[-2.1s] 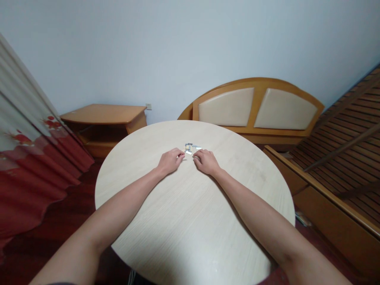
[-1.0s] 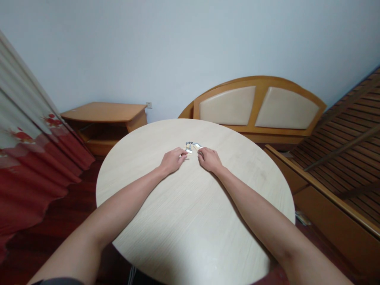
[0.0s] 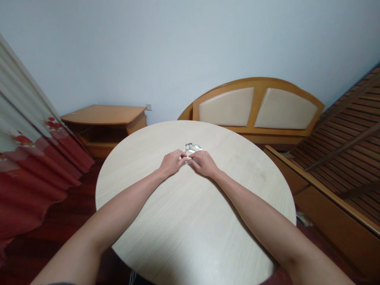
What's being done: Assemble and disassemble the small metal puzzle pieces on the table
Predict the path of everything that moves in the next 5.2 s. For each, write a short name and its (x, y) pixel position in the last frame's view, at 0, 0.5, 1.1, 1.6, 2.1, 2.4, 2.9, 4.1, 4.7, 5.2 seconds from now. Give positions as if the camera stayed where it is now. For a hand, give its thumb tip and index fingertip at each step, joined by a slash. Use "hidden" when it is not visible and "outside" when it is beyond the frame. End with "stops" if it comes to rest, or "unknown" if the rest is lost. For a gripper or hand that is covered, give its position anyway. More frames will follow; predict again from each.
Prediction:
right hand: (189, 161)/(188, 159) (189, 160)/(189, 160) (193, 157)/(190, 156) (192, 156)/(191, 157) (193, 155)/(193, 161) (193, 154)/(195, 163) (193, 156)/(194, 162) (192, 158)/(192, 161) stops

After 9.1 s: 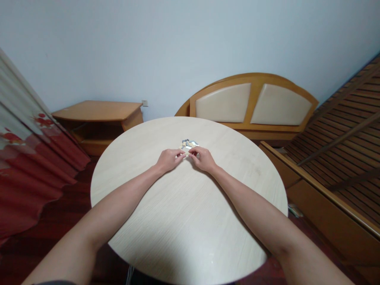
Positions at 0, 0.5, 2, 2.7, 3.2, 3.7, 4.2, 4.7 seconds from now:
flat silver metal piece: (186, 154) (186, 154) (185, 155) (170, 158) hidden hidden hidden hidden
left hand: (185, 156)/(186, 155) (185, 155)/(187, 154) (182, 156)/(184, 156) (171, 145)/(173, 145) (174, 148)/(176, 148) (176, 149)/(177, 148) stops
right hand: (190, 155)/(188, 154) (190, 154)/(186, 155) (188, 155)/(186, 156) (194, 157)/(193, 157) (195, 158)/(194, 159) (192, 154)/(190, 151) (199, 153)/(199, 154) (201, 152)/(201, 153)

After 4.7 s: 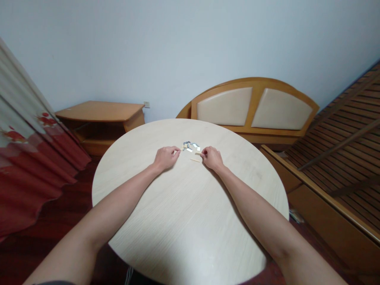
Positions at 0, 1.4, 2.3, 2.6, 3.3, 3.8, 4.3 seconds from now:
thin tan strip: (199, 154) (186, 156) stops
left hand: (178, 152)/(180, 152) (187, 158)/(183, 158) (186, 157)/(186, 157) (185, 158)/(185, 157) (185, 159)/(186, 154) stops
right hand: (203, 154)/(202, 155) (189, 158)/(187, 157) (191, 156)/(188, 156) (190, 157)/(188, 156) stops

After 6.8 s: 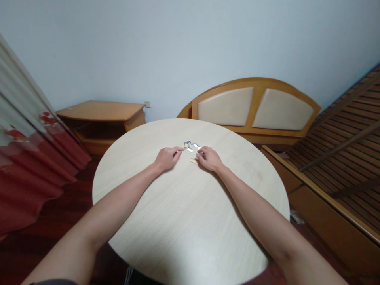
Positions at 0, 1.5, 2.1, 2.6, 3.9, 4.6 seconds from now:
flat silver metal piece: (198, 148) (187, 155) stops
left hand: (180, 152)/(184, 151) (186, 158)/(186, 159) (185, 157)/(185, 160) (186, 157)/(188, 159) (187, 159)/(187, 158) (185, 157)/(187, 155)
right hand: (197, 156)/(197, 155) (190, 159)/(186, 159) (188, 158)/(187, 158) stops

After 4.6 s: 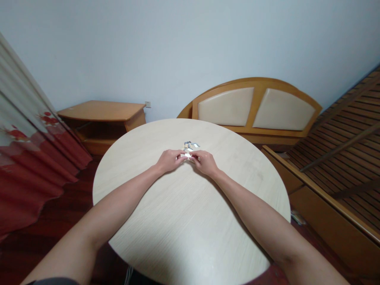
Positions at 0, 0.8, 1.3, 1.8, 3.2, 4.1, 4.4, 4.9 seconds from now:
flat silver metal piece: (188, 155) (188, 155) (188, 153) (188, 155) (170, 158) hidden hidden hidden
left hand: (186, 157)/(188, 155) (186, 157)/(187, 153) (186, 156)/(188, 156) (185, 157)/(189, 156) (170, 160)/(167, 160) (180, 161)/(181, 160) (180, 160)/(178, 159) (180, 157)/(179, 157)
right hand: (190, 158)/(188, 156) (191, 157)/(188, 153) (190, 156)/(189, 158) (189, 157)/(189, 160) (196, 160)/(192, 155) (195, 160)/(192, 155) (194, 155)/(192, 152) (201, 151)/(200, 149)

